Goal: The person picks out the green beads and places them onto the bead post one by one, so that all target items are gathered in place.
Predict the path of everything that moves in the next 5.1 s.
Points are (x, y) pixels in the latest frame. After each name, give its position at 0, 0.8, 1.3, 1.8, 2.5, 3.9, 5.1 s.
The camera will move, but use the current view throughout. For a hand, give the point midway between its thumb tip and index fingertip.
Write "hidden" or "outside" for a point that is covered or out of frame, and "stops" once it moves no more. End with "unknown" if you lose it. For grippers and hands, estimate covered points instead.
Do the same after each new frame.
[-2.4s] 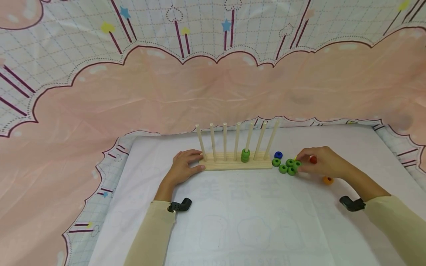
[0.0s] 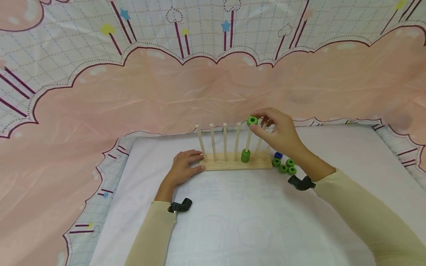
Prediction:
green wooden bead: (252, 121) (251, 125) (251, 125) (247, 149) stops
right hand: (246, 122) (244, 126) (244, 126) (245, 124) (266, 121) (285, 168) (286, 163)

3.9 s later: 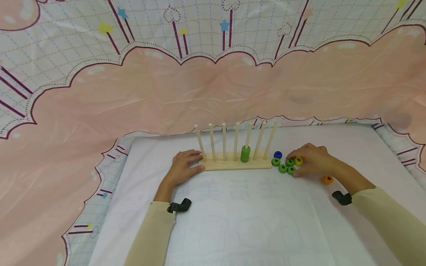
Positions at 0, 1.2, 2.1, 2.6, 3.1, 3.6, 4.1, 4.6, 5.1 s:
green wooden bead: (290, 163) (292, 161) (280, 145) (272, 130) (256, 122) (252, 123) stops
right hand: (284, 168) (285, 163) (274, 147) (266, 131) (250, 124) (246, 123) stops

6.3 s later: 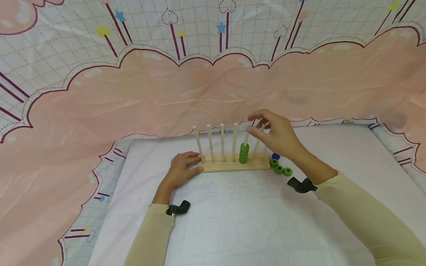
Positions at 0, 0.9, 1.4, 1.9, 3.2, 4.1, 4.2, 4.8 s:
green wooden bead: (288, 171) (288, 171) (288, 171) (287, 173) (288, 165) (285, 140) (285, 138) (273, 127)
right hand: (243, 123) (274, 132) (279, 159) (281, 172) (283, 167) (278, 141) (278, 138) (268, 128)

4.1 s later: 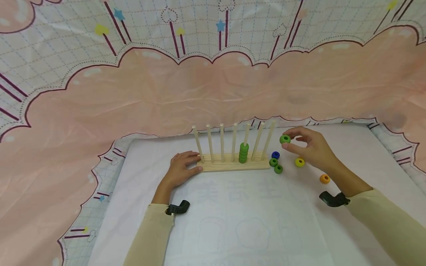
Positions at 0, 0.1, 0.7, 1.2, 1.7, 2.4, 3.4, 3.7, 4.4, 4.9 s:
green wooden bead: (285, 139) (284, 137) (273, 126) (263, 119) (253, 121) (250, 122) (249, 127) (249, 127) (245, 143) (245, 143)
right hand: (278, 140) (278, 137) (267, 126) (257, 121) (247, 123) (245, 124) (242, 129) (243, 129) (251, 125) (271, 144)

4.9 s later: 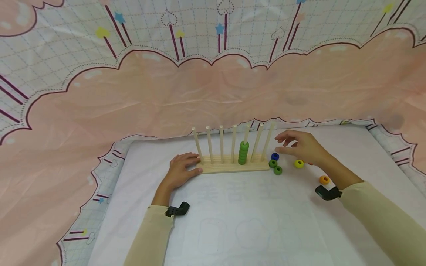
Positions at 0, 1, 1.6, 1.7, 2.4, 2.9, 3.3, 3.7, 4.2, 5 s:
green wooden bead: (278, 171) (278, 170) (278, 170) (278, 169) (279, 158) (279, 151) (278, 142) (275, 135) (261, 128) (246, 123)
right hand: (270, 146) (273, 173) (273, 172) (273, 171) (273, 161) (272, 154) (271, 145) (267, 137) (254, 128) (238, 125)

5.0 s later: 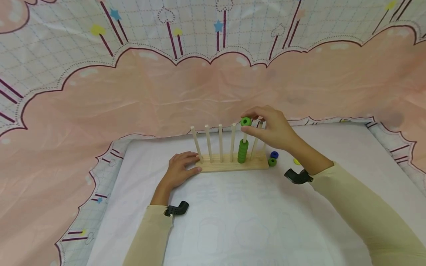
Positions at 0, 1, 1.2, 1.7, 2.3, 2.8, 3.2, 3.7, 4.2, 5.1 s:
green wooden bead: (246, 122) (246, 127) (246, 127) (244, 139) stops
right hand: (237, 124) (239, 129) (239, 129) (238, 129) (253, 130) (266, 143) (268, 152) (268, 160) (268, 167) (268, 168)

